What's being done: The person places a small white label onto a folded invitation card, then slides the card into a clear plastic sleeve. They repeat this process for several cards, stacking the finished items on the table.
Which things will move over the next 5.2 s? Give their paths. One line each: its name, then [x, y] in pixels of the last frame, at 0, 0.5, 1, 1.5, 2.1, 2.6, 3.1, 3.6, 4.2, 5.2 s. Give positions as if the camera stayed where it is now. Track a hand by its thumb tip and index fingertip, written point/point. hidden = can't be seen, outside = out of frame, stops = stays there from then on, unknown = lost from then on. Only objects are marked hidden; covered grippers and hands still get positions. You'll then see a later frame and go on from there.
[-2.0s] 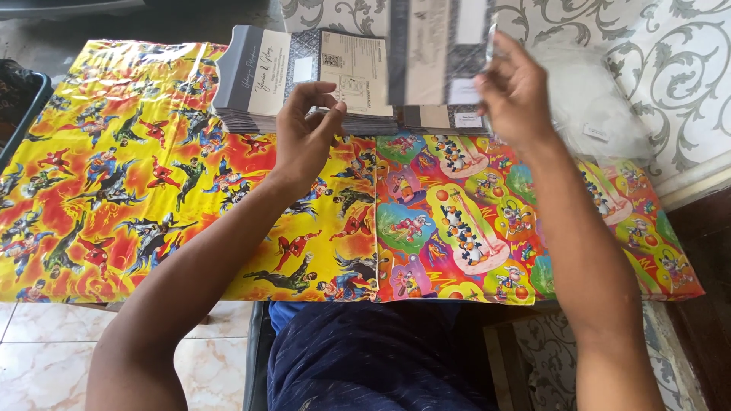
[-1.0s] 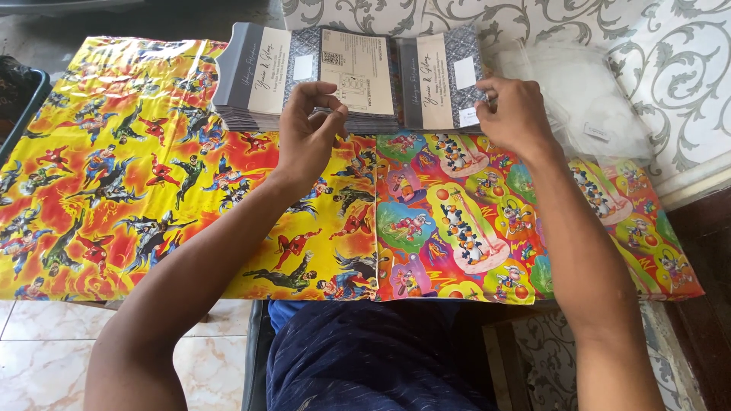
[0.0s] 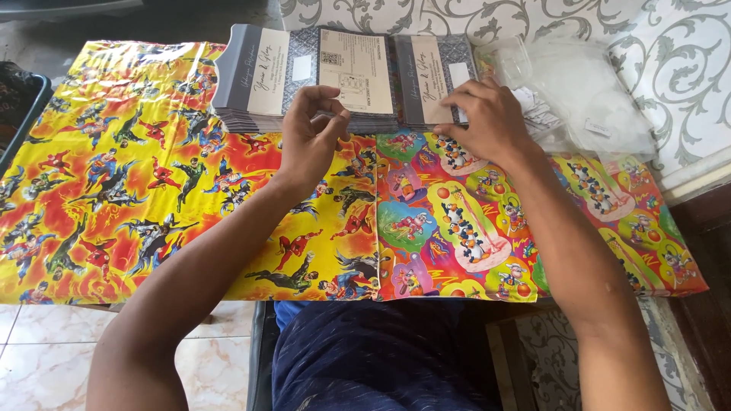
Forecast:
grey and cream folding invitation card: [304, 70] [304, 70] [304, 70] [304, 70] [304, 70] [302, 68] [304, 69] [348, 82] [376, 45] [418, 35]
left hand: [344, 113]/[339, 93] [347, 114]/[339, 99] [347, 118]/[342, 97] [336, 107]/[332, 85] [320, 114]/[328, 101] [312, 115]/[324, 104] [325, 112]/[325, 111] [341, 116]/[345, 116] [335, 112]/[304, 56] [329, 89]/[311, 75]
right hand: [432, 125]/[444, 107] [401, 127]/[423, 92] [406, 125]/[422, 101] [409, 135]/[428, 94] [435, 132]/[444, 97] [426, 123]/[436, 96] [422, 123]/[434, 96] [426, 111]/[412, 94] [509, 65]/[477, 34] [486, 58]/[484, 49]

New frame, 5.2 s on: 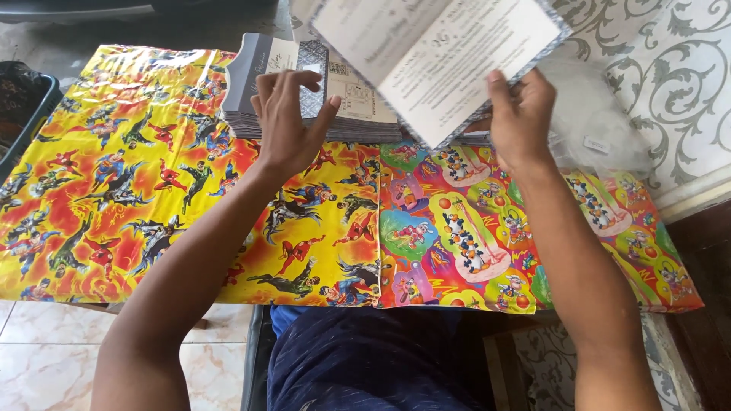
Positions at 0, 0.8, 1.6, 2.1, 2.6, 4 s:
grey and cream folding invitation card: [425, 51] [384, 81] [395, 80] [396, 68] [394, 130] [396, 189]
left hand: [337, 99]/[320, 85] [313, 87]/[311, 79] [323, 97]/[325, 92] [309, 104]/[314, 72] [340, 128]/[347, 93] [368, 214]/[366, 155]
right hand: [490, 75]/[488, 66] [475, 92]/[474, 61] [458, 118]/[460, 91] [452, 120]/[471, 68] [451, 113]/[462, 63] [385, 211]/[409, 201]

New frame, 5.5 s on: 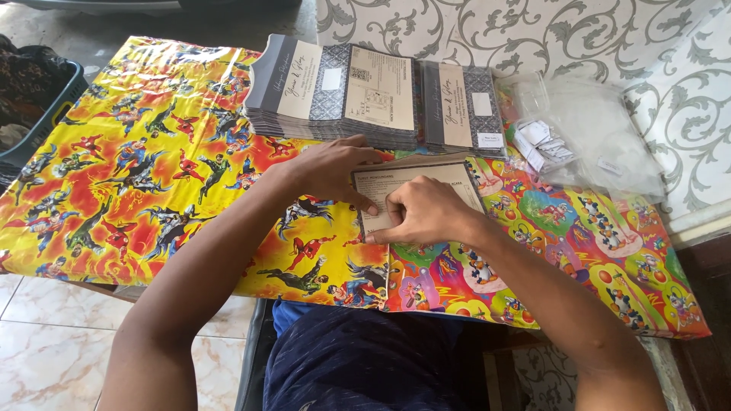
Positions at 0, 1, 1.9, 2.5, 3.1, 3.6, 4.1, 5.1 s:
right hand: [370, 243]/[402, 232] [497, 220]/[504, 198] [466, 224]/[476, 209] [416, 227]/[431, 215] [363, 230]/[396, 220] [358, 234]/[391, 225] [372, 228]/[407, 220] [495, 222]/[503, 201]

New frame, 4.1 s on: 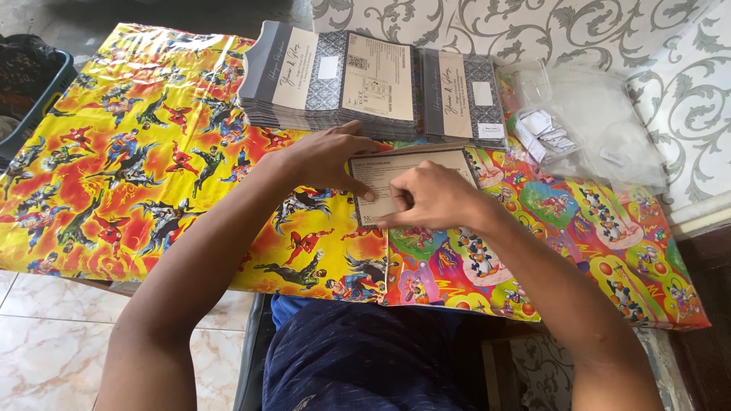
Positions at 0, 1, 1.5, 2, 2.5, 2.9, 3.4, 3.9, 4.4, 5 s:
right hand: [371, 221]/[407, 213] [495, 214]/[504, 193] [490, 217]/[499, 195] [474, 220]/[482, 200] [448, 217]/[459, 204] [420, 221]/[431, 212] [393, 224]/[406, 216] [376, 226]/[392, 219] [362, 229]/[384, 222] [372, 223]/[399, 218]

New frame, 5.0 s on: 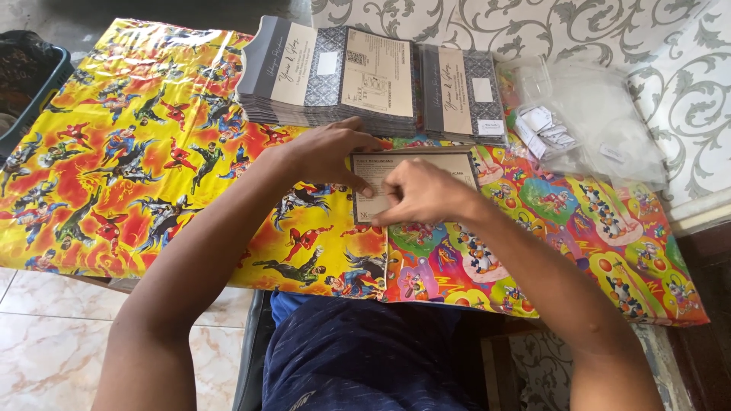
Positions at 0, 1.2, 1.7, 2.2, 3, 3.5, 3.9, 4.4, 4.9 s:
grey and cream folding invitation card: [416, 185] [444, 202] [454, 209] [450, 208] [447, 215] stops
left hand: [372, 198]/[382, 148] [403, 215]/[399, 179] [378, 208]/[382, 205] [372, 203]/[382, 203] [372, 208]/[378, 207] [368, 207]/[376, 206] [369, 208]/[377, 208] stops
right hand: [372, 219]/[398, 214] [432, 157]/[442, 155] [441, 178]/[445, 171] [380, 185]/[402, 184] [432, 168]/[458, 165] [470, 151]/[492, 150] [448, 166]/[472, 163] [375, 194]/[399, 190] [390, 190]/[413, 187]

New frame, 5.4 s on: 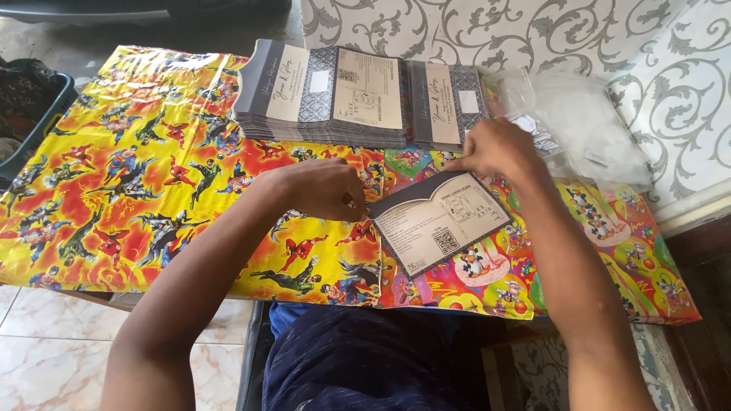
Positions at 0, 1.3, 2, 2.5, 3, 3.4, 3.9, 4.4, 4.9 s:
grey and cream folding invitation card: [437, 220] [439, 221] [439, 221] [442, 221] [440, 222] [428, 191] [424, 162] [404, 197] [407, 195]
left hand: [365, 216]/[371, 217] [363, 216]/[371, 215] [363, 215]/[372, 216] [377, 209]/[372, 205] [377, 204]/[374, 197] [378, 165]/[379, 159] [384, 178]/[370, 186] [390, 211]/[391, 196] [371, 227]/[375, 183]
right hand: [447, 171]/[470, 170] [365, 206]/[388, 202] [448, 170]/[471, 170] [437, 184]/[443, 167] [442, 193]/[446, 180] [448, 151]/[454, 145] [438, 166]/[454, 159] [445, 212]/[445, 203] [373, 246]/[403, 234]

